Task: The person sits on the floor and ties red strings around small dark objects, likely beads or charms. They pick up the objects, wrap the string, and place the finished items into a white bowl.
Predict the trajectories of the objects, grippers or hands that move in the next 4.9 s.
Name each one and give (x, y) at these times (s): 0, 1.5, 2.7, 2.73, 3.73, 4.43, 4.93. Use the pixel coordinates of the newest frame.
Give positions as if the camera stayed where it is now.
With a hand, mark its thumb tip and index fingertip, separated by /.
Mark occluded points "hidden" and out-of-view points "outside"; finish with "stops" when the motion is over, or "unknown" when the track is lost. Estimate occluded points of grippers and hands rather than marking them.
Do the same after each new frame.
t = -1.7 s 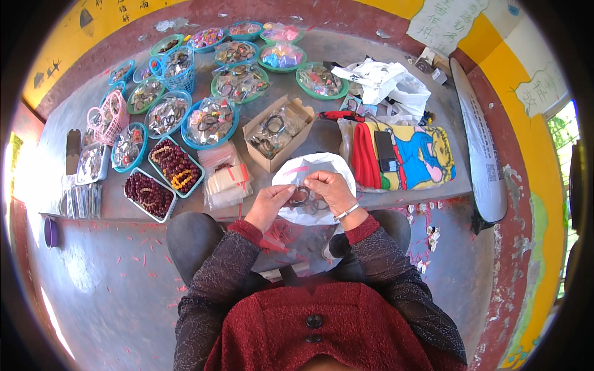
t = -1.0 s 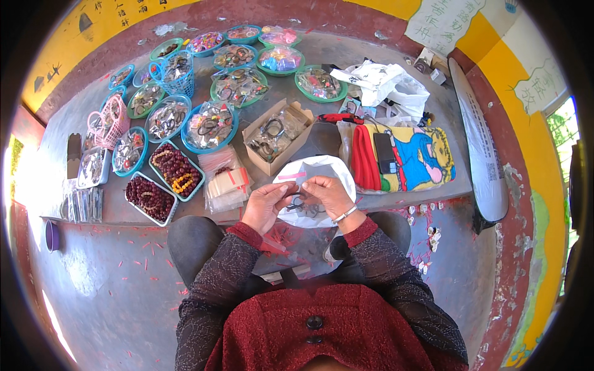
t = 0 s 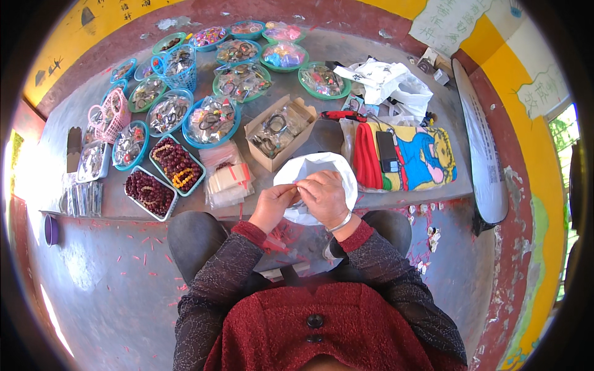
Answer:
left hand: (293, 190)/(299, 188) (295, 202)/(299, 198) (295, 199)/(297, 196) (295, 199)/(297, 196) (280, 183)/(286, 183) (282, 186)/(290, 187) (268, 183)/(278, 180)
right hand: (304, 188)/(303, 185) (303, 197)/(303, 193) (304, 198)/(301, 188) (304, 197)/(302, 188) (376, 180)/(375, 178) (434, 234)/(432, 238) (297, 190)/(293, 183)

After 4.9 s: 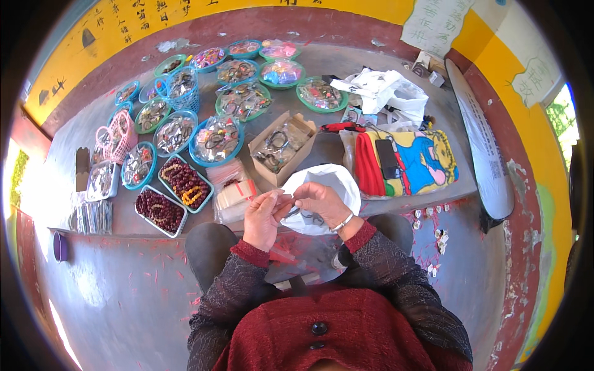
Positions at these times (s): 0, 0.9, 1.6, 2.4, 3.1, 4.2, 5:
small clear packet containing a dark hair tie: (289, 206) (300, 211) stops
left hand: (272, 196)/(281, 193) (290, 201)/(295, 197) (284, 199)/(291, 194) (286, 199)/(290, 196) (292, 202)/(295, 199) (298, 211)/(296, 206) (290, 201)/(296, 203)
right hand: (300, 201)/(296, 194) (307, 199)/(304, 198) (309, 199)/(301, 195) (310, 194)/(302, 190) (304, 199)/(303, 200) (303, 209)/(303, 206) (313, 190)/(307, 194)

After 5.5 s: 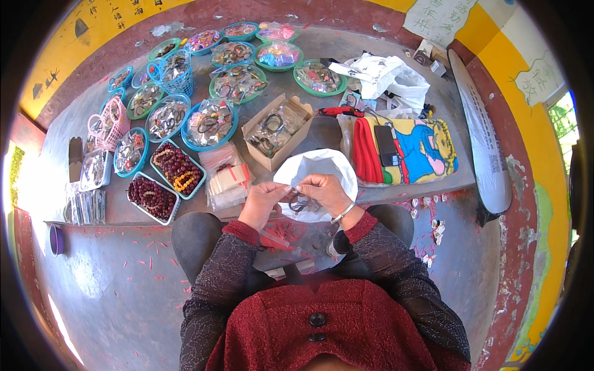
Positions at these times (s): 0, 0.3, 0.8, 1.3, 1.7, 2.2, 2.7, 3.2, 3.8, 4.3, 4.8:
small clear packet containing a dark hair tie: (298, 199) (297, 199) (298, 198) (279, 178) (265, 140) stops
empty clear packet with red strip: hidden hidden hidden hidden hidden hidden hidden hidden hidden (219, 190) (230, 169)
left hand: (285, 187)/(290, 189) (284, 186)/(289, 189) (283, 189)/(286, 190) (263, 176)/(265, 176) (249, 136)/(251, 135) (241, 188)/(243, 187) (233, 193)/(229, 191) (236, 193)/(228, 183) (231, 192)/(218, 188) (219, 189)/(216, 191) (229, 165)/(229, 165)
right hand: (300, 187)/(298, 189) (301, 184)/(297, 186) (304, 182)/(298, 185) (314, 168)/(308, 166) (312, 173)/(306, 174) (302, 185)/(297, 186) (303, 190)/(301, 191) (300, 194)/(297, 195) (299, 197)/(297, 198) (299, 200)/(296, 199) (298, 196)/(297, 192)

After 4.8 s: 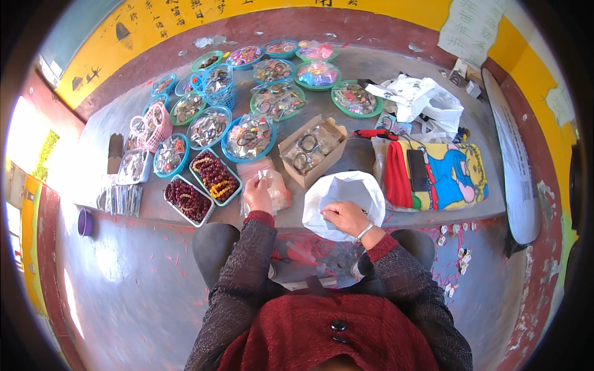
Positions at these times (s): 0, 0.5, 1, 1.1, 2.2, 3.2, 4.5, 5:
empty clear packet with red strip: (265, 183) (293, 200) (292, 192) (317, 212) (313, 199) (315, 211) (320, 204) (321, 210)
left hand: (263, 180)/(264, 179) (292, 198)/(295, 204) (313, 211)/(310, 190) (317, 227)/(320, 206) (309, 209)/(314, 207) (310, 211)/(313, 210) (318, 216)/(320, 213) (308, 208)/(311, 205)
right hand: (325, 214)/(325, 211) (321, 218)/(322, 209) (324, 229)/(326, 228) (328, 234)/(330, 231) (327, 209)/(325, 209) (324, 213)/(322, 209) (325, 215)/(327, 214) (329, 210)/(335, 209)

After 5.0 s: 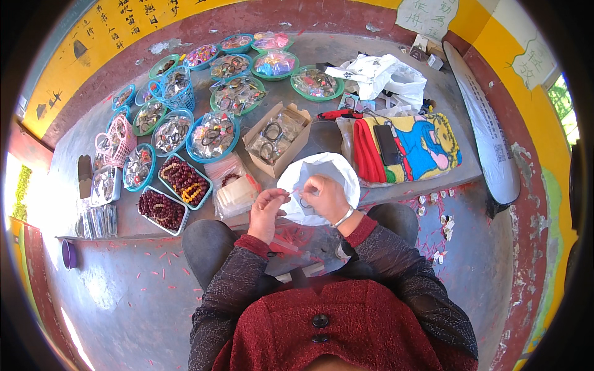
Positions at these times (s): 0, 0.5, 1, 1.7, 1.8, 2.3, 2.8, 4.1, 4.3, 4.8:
empty clear packet with red strip: (295, 196) (296, 205) (293, 207) (290, 210) (290, 212) (293, 208) (301, 208) (298, 202) (296, 204) (292, 206)
left hand: (282, 196)/(285, 193) (285, 200)/(290, 198) (288, 206)/(285, 205) (285, 207)/(284, 206) (288, 207)/(286, 206) (296, 214)/(293, 202) (303, 214)/(305, 202) (292, 208)/(294, 203) stops
right hand: (303, 195)/(309, 193) (304, 200)/(305, 201) (298, 213)/(289, 204) (298, 215)/(297, 214) (299, 219)/(297, 217) (301, 202)/(302, 198) (299, 211)/(299, 210) (304, 202)/(302, 198) (304, 204)/(301, 202) (301, 206)/(300, 204)

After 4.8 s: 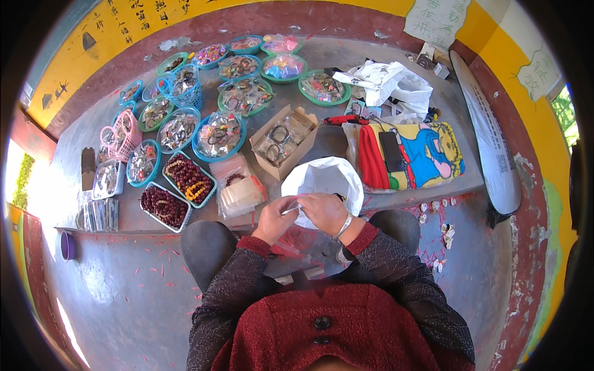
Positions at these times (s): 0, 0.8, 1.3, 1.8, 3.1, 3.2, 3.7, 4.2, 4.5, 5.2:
empty clear packet with red strip: (296, 209) (278, 201) (283, 197) (282, 201) (289, 198) (291, 199) (299, 207) stops
black hair tie with charm: hidden (337, 199) (337, 199) (336, 196) (306, 198) (305, 198) (304, 202) (304, 206) (303, 212) (302, 196)
left hand: (297, 211)/(297, 202) (276, 200)/(280, 196) (279, 201)/(283, 197) (282, 201)/(285, 198) (282, 202)/(284, 199) (284, 202)/(286, 201) (294, 209)/(294, 207) (297, 213)/(300, 210) (297, 213)/(302, 210) (292, 202)/(302, 202)
right hand: (305, 208)/(305, 206) (331, 175)/(326, 171) (339, 194)/(341, 194) (337, 197)/(340, 199) (315, 193)/(309, 183) (315, 196)/(308, 179) (314, 202)/(305, 194) (311, 203)/(307, 200) (308, 207)/(306, 205) (315, 198)/(315, 188)

